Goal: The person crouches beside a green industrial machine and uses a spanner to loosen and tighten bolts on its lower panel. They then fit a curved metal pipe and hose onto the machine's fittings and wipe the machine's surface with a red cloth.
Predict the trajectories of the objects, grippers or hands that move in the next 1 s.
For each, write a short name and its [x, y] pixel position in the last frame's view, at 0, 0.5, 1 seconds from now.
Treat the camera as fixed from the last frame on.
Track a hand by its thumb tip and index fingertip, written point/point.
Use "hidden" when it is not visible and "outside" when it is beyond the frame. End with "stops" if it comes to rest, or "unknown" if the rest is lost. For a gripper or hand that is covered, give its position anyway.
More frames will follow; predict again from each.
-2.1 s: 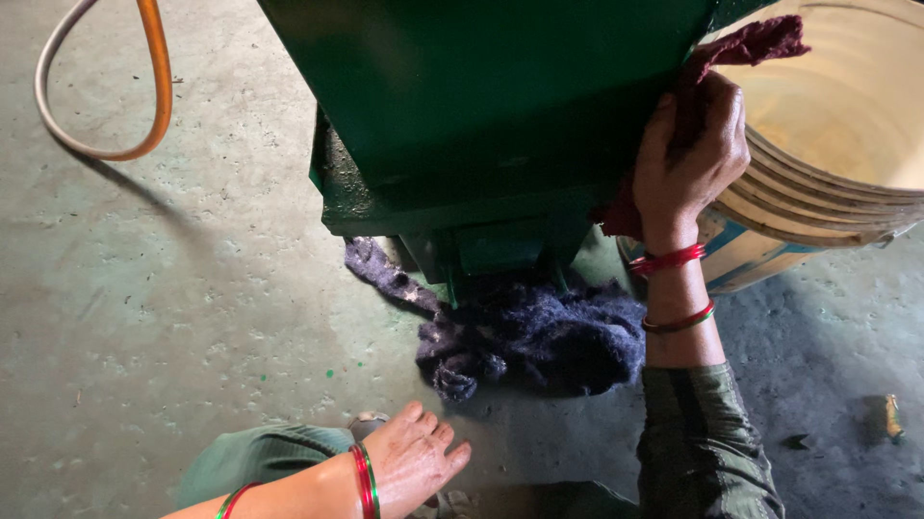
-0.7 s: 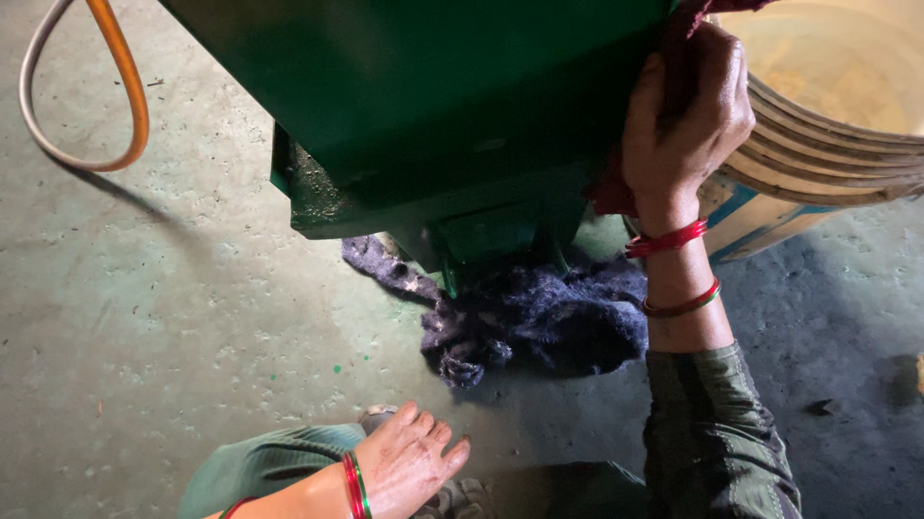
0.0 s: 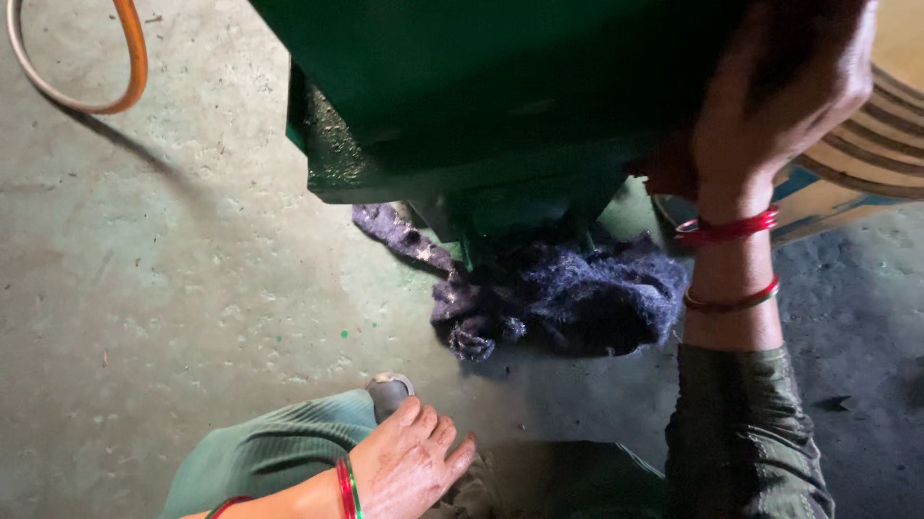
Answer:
dark red cloth: [780, 50] [691, 171] [691, 172]
left hand: [438, 469]/[463, 431] [438, 487]/[460, 448] [437, 485]/[460, 450]
right hand: [765, 18]/outside [790, 37]/[841, 14] [798, 33]/[849, 10]

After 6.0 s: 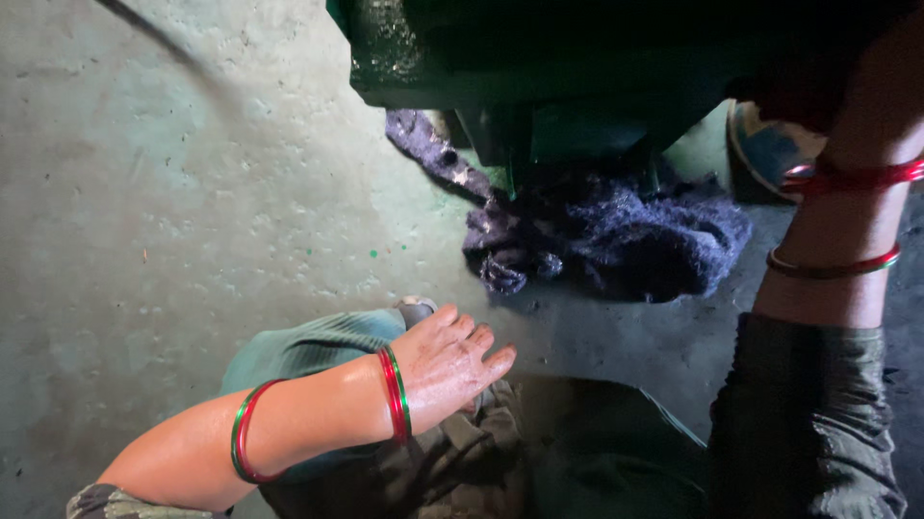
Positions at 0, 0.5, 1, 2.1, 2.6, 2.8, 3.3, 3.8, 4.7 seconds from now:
dark red cloth: hidden hidden [787, 84] outside outside outside outside outside outside
left hand: [463, 407]/[501, 352] [464, 401]/[498, 349] [464, 399]/[501, 344] [455, 392]/[503, 336] [411, 395]/[471, 331] [390, 389]/[458, 326] stops

